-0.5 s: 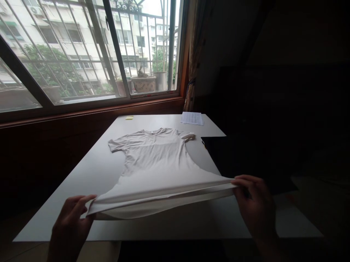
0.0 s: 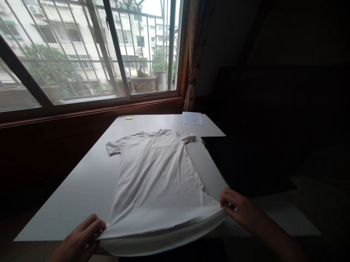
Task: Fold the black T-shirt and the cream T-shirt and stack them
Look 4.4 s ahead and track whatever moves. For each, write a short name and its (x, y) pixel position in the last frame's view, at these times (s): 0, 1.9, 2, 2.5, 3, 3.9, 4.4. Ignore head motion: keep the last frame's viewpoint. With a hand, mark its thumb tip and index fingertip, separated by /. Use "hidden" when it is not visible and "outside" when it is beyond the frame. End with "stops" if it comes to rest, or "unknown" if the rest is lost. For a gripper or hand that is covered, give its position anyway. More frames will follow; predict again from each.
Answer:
cream T-shirt: (156, 177) (156, 180) (156, 180) (155, 183) (157, 184) (151, 195) (153, 198)
left hand: (100, 235)/(104, 235) (110, 234)/(119, 221) (115, 225)/(123, 212) (117, 225)/(114, 234) (137, 178)/(137, 166) (106, 203)/(110, 195) (152, 164)/(155, 158)
right hand: (228, 205)/(225, 209) (207, 198)/(200, 196) (202, 198)/(195, 195) (209, 213)/(212, 219) (184, 179)/(181, 168) (204, 172)/(202, 172) (200, 165)/(203, 164)

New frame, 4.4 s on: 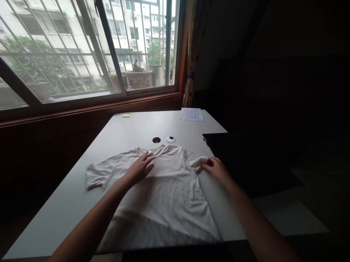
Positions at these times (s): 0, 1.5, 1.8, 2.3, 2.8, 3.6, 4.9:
left hand: (153, 165)/(156, 158) (182, 157)/(181, 147) (181, 157)/(180, 148) (181, 157)/(180, 148) (147, 156)/(147, 148) (121, 156)/(119, 150) (100, 164)/(98, 159)
right hand: (202, 164)/(205, 163) (210, 162)/(206, 155) (205, 160)/(200, 152) (201, 170)/(197, 161) (202, 165)/(200, 158) (165, 154)/(166, 145) (167, 154)/(168, 145)

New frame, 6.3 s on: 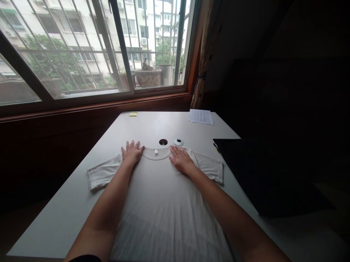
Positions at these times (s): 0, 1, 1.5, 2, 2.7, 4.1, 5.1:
left hand: (143, 146)/(139, 142) (141, 144)/(138, 140) (141, 144)/(138, 140) (141, 144)/(138, 140) (140, 144)/(137, 140) (195, 179)/(199, 169) (178, 167)/(181, 161)
right hand: (170, 157)/(171, 148) (170, 154)/(171, 145) (189, 152)/(188, 145) unknown

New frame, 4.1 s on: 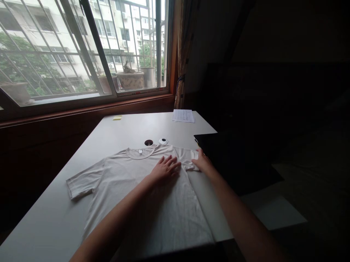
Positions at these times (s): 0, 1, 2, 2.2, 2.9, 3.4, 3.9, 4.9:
left hand: (178, 173)/(181, 164) (163, 165)/(166, 158) (163, 156)/(166, 148) (171, 155)/(174, 150) (173, 153)/(173, 146) (178, 157)/(180, 151) (169, 152)/(171, 146) (75, 178)/(69, 174)
right hand: (193, 159)/(197, 150) (174, 169)/(165, 166) (187, 170)/(185, 167) (187, 169)/(186, 169) (189, 170)/(185, 168) (186, 173)/(181, 172) (184, 179)/(177, 174) (181, 173)/(178, 174)

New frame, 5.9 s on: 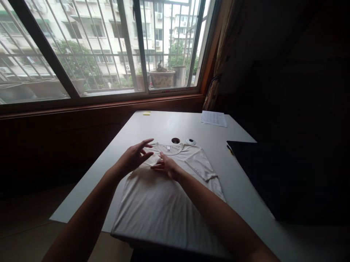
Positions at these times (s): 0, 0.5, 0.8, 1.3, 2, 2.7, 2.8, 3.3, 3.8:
left hand: (151, 153)/(152, 140) (133, 176)/(135, 171) (129, 174)/(133, 171) (129, 174)/(133, 174) (129, 174)/(133, 175) (126, 175)/(128, 174) (126, 175)/(128, 174) (125, 174)/(127, 174) (126, 175)/(132, 175)
right hand: (160, 152)/(155, 157) (158, 160)/(157, 154) (157, 155)/(157, 153) (144, 149)/(143, 143) (138, 148)/(139, 143) (142, 181)/(146, 178) (140, 182)/(143, 177) (144, 177)/(145, 179) (154, 161)/(153, 154)

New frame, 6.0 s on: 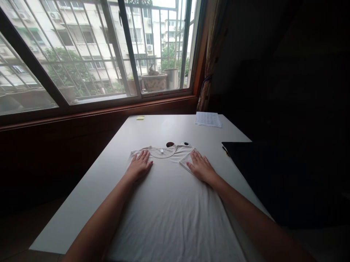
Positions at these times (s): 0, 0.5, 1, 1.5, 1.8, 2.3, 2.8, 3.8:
left hand: (152, 161)/(150, 153) (152, 160)/(150, 152) (153, 163)/(151, 153) (150, 158)/(146, 151) (150, 157)/(146, 149) (150, 157)/(148, 149) (149, 158)/(148, 150) (146, 158)/(145, 151)

